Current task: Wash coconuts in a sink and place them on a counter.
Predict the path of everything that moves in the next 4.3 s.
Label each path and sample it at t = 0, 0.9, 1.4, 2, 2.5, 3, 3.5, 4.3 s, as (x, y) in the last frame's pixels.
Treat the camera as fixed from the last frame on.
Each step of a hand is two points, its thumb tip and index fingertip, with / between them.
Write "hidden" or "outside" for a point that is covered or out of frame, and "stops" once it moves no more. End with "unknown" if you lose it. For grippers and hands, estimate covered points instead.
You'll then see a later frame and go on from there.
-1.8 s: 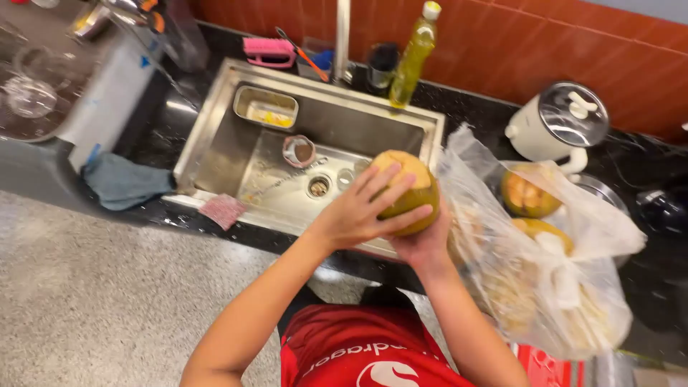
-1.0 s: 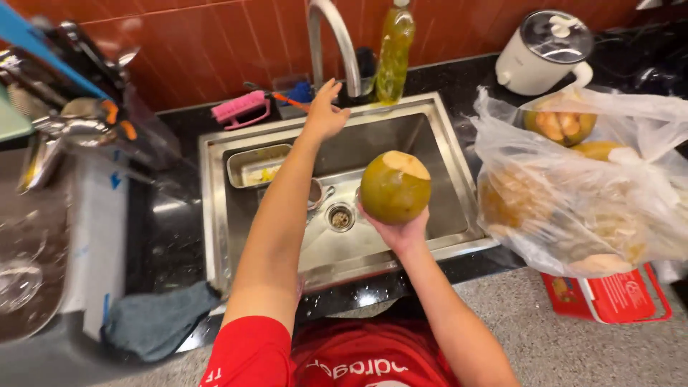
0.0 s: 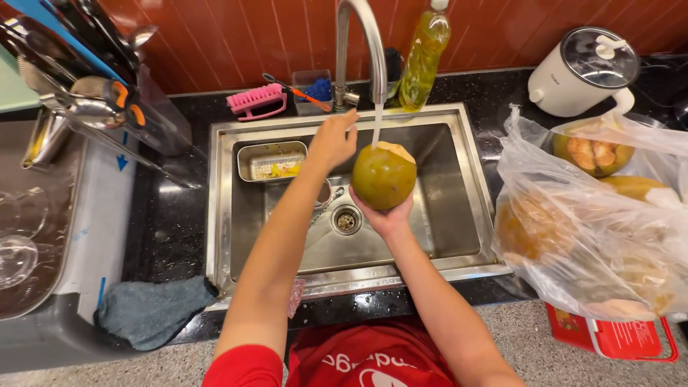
green coconut with trimmed top: (384, 176) (384, 166) (375, 170) (382, 180) (378, 180) (392, 152) (386, 156) (384, 163)
left hand: (353, 128)/(356, 118) (353, 139)/(367, 142) (355, 145)/(355, 146) (383, 144)/(374, 162) (353, 157)/(366, 162) (402, 145)/(375, 120) (383, 147)/(362, 127) (371, 137)/(362, 143)
right hand: (403, 175)/(379, 164) (408, 146)/(378, 152) (402, 145)/(378, 151) (387, 178)/(400, 151) (382, 176)/(393, 147) (425, 148)/(393, 136) (423, 139)/(384, 146) (417, 167)/(390, 153)

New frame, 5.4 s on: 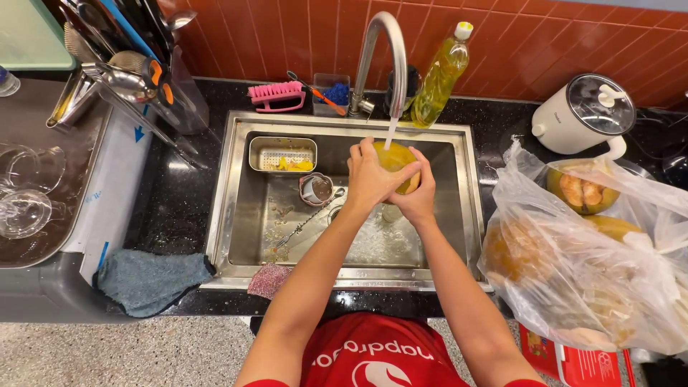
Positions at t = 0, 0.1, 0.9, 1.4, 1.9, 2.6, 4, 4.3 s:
green coconut with trimmed top: (396, 169) (392, 172) (406, 165) (395, 176) (388, 168) (402, 183) (398, 211) (324, 224)
left hand: (417, 168)/(367, 138) (404, 167)/(369, 139) (376, 131)/(386, 148) (386, 145)/(393, 150) (387, 167)/(369, 141) (379, 152)/(383, 153) (389, 201)/(377, 173) (282, 216)/(296, 207)
right hand: (380, 187)/(411, 148) (387, 181)/(408, 148) (412, 176)/(433, 153) (395, 192)/(414, 148) (407, 144)/(392, 151) (429, 165)/(405, 169) (428, 196)/(408, 194) (345, 246)/(339, 186)

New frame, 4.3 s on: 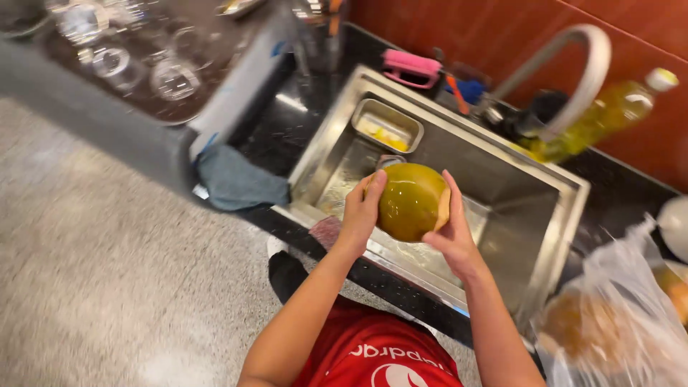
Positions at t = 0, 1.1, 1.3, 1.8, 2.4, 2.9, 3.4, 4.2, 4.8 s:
green coconut with trimmed top: (412, 201) (273, 120) stops
round golden coconut: (586, 328) (586, 328) (586, 328) (586, 328) (586, 328) (589, 326) (594, 311) (525, 229) (455, 191)
translucent plastic bag of coconuts: (618, 317) (618, 317) (618, 317) (618, 317) outside outside outside (652, 371) (652, 371)
left hand: (381, 175)/(390, 173) (245, 128)/(240, 114) (271, 146)/(259, 130) (609, 283)/(621, 277) (632, 343)/(632, 326) (614, 360)/(609, 305) (641, 340)/(615, 295) (528, 206)/(539, 210) (454, 138)/(457, 144)
right hand: (432, 229)/(442, 173) (265, 150)/(293, 82) (300, 176)/(329, 112) (628, 303)/(640, 303) (607, 377)/(628, 380) (560, 342)/(539, 337) (561, 349)/(581, 352) (601, 287)/(560, 257) (508, 200)/(467, 178)

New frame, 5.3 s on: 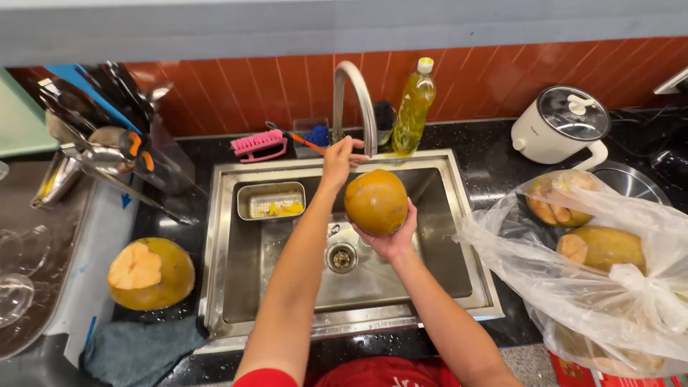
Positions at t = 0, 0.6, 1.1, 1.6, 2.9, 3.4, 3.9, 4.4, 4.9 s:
round golden coconut: (376, 202) (379, 195) (376, 219) (371, 206) (374, 200) (373, 204) (376, 207) (379, 206) (398, 240)
left hand: (349, 140)/(360, 143) (360, 177)/(361, 184) (365, 190)/(375, 195) (344, 191)/(355, 192) (359, 202)/(339, 180) (343, 175)/(353, 180) (349, 179)/(367, 188) (362, 183)/(346, 184) (357, 161)/(357, 160)
right hand: (409, 198)/(371, 192) (381, 203)/(401, 174) (371, 252)/(378, 210) (370, 219)/(381, 186) (403, 188)/(373, 184) (396, 191)/(363, 195) (403, 195)/(364, 205) (411, 190)/(374, 199) (435, 231)/(392, 219)

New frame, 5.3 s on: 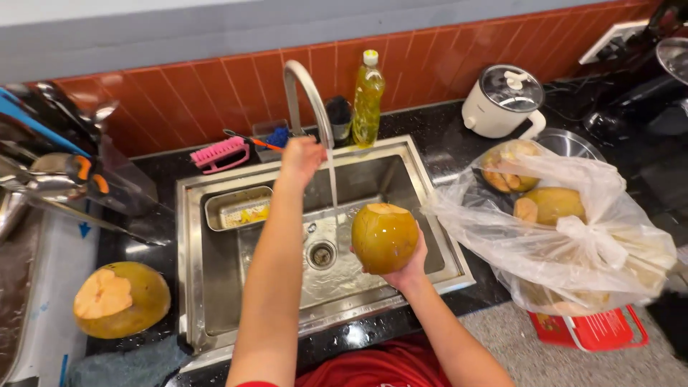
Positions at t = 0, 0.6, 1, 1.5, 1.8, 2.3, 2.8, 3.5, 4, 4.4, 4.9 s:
green coconut with trimmed top: (122, 300) (122, 300) (112, 292) (98, 304) (149, 343) outside outside outside outside outside outside
round golden coconut: (385, 238) (345, 241) (216, 291) (201, 309) (297, 301) outside outside outside outside outside outside
left hand: (309, 138)/(316, 139) (289, 226)/(284, 220) (128, 307)/(16, 330) (95, 334)/(6, 320) outside/(53, 349) outside unknown
right hand: (417, 220)/(378, 213) (374, 211)/(337, 219) (272, 273)/(221, 259) (248, 321)/(238, 272) (334, 320)/(321, 273) outside/(242, 355) outside outside outside outside outside

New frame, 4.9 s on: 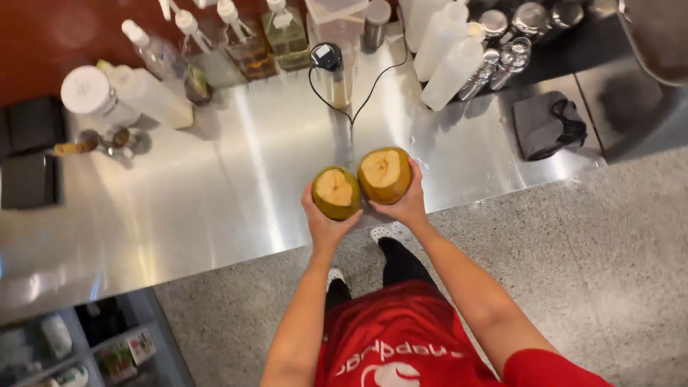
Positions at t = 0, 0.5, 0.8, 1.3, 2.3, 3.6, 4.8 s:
green coconut with trimmed top: (335, 192) (344, 188) (359, 182) (392, 178) hidden hidden hidden
round golden coconut: (385, 175) (396, 179) (406, 168) (430, 166) hidden hidden hidden
left hand: (361, 214)/(312, 187) (372, 201)/(314, 184) (378, 191)/(318, 186) (521, 218)/(506, 205) outside outside outside
right hand: (375, 204)/(413, 161) (377, 206)/(428, 166) (391, 200)/(434, 153) (547, 194)/(561, 166) outside outside outside

